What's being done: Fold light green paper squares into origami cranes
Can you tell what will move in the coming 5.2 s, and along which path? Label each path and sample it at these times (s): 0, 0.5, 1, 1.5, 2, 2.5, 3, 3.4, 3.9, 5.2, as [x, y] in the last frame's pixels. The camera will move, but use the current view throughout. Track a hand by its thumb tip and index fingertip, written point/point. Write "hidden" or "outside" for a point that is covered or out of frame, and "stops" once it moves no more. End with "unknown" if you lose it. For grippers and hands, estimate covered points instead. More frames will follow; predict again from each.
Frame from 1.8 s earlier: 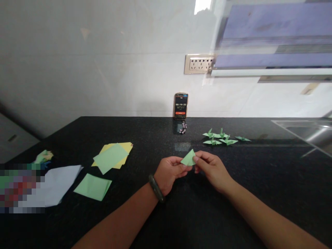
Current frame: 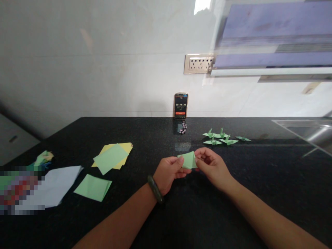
light green folded origami paper: [188, 160] [188, 158] [185, 157] [190, 160] [186, 161] [190, 162] [191, 165] [189, 164] [192, 163] [192, 169]
left hand: [186, 157]/[189, 162] [192, 167]/[191, 163] [189, 164]/[188, 160] [192, 163]/[194, 162] [177, 151]/[186, 153] [182, 156]/[192, 157] [187, 160]/[191, 163] [185, 156]/[189, 162] [185, 156]/[191, 162] [189, 161]/[195, 163]
right hand: [194, 159]/[195, 158] [193, 157]/[192, 156] [195, 165]/[188, 164] [195, 165]/[187, 164] [191, 171]/[184, 158] [195, 166]/[186, 161] [190, 170]/[186, 170] [192, 165]/[192, 166] [191, 162]/[192, 155] [194, 161]/[192, 165]

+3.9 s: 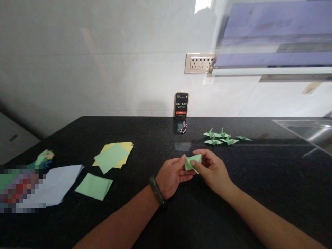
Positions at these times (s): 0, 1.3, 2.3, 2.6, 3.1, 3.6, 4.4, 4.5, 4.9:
light green folded origami paper: [192, 163] [192, 168] [192, 168] [193, 169] [194, 162] [193, 162] [188, 169] [187, 169] [186, 170]
left hand: [186, 155]/[192, 162] [190, 161]/[196, 162] [192, 163]/[195, 169] [190, 157]/[195, 168] [191, 168]/[195, 170] [187, 156]/[194, 165] [189, 160]/[191, 165] [187, 160]/[189, 165] [186, 160]/[187, 166]
right hand: [192, 161]/[193, 154] [195, 160]/[193, 164] [197, 156]/[193, 160] [195, 157]/[194, 162] [200, 154]/[198, 158] [199, 154]/[197, 156] [191, 160]/[190, 162] [190, 161]/[188, 164] [189, 164]/[188, 164]

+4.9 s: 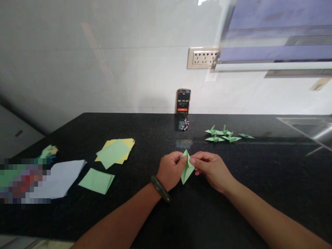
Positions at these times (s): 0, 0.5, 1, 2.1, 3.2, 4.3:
light green folded origami paper: [187, 167] [187, 167] [187, 169] [189, 160] [189, 161] [188, 157]
left hand: [188, 157]/[188, 162] [188, 158]/[188, 164] [188, 156]/[187, 165] [194, 164]/[193, 158] [196, 163]/[192, 159] [188, 158]/[183, 151]
right hand: [190, 160]/[189, 161] [188, 162]/[190, 163] [188, 162]/[191, 164] [191, 159]/[193, 159] [196, 153]/[198, 163] [193, 161]/[194, 160]

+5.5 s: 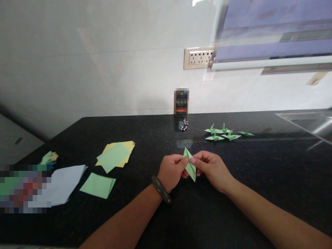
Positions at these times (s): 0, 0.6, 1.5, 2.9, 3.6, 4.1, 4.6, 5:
light green folded origami paper: [190, 165] [189, 168] [185, 166] [186, 162] [184, 158] stops
left hand: [190, 157]/[192, 165] [192, 158]/[190, 155] [186, 153]/[185, 162] [189, 156]/[189, 161] [186, 155]/[185, 157] [188, 155]/[188, 157] stops
right hand: [190, 159]/[191, 162] [189, 162]/[194, 167] [187, 166]/[191, 173] [189, 165]/[196, 171] [193, 155]/[193, 158] [194, 153]/[192, 156] [196, 151]/[194, 158] [199, 147]/[195, 155]

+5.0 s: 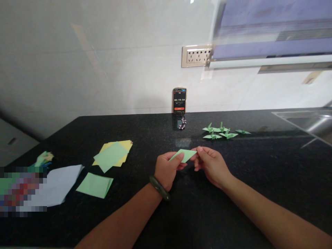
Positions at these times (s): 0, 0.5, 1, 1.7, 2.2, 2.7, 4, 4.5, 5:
light green folded origami paper: [184, 156] [186, 156] [187, 148] [186, 155] stops
left hand: [185, 153]/[186, 155] [185, 152]/[185, 155] [173, 144]/[190, 155] [193, 160]/[195, 156] [184, 153]/[186, 147] stops
right hand: [197, 146]/[193, 153] [192, 152]/[194, 159] [197, 153]/[192, 150] [194, 156]/[190, 149] [195, 159]/[196, 155] [192, 154]/[192, 150] stops

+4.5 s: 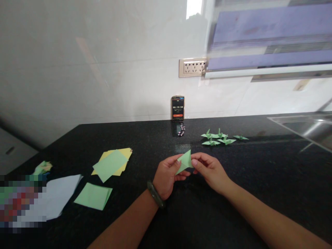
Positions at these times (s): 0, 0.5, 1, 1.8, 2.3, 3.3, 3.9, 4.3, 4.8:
left hand: [183, 160]/[185, 155] [183, 160]/[186, 156] [183, 158]/[188, 161] [186, 161]/[189, 160] [185, 160]/[189, 161] [187, 164]/[188, 162] [188, 164]/[188, 159] [187, 163]/[191, 160] [188, 164]/[191, 161]

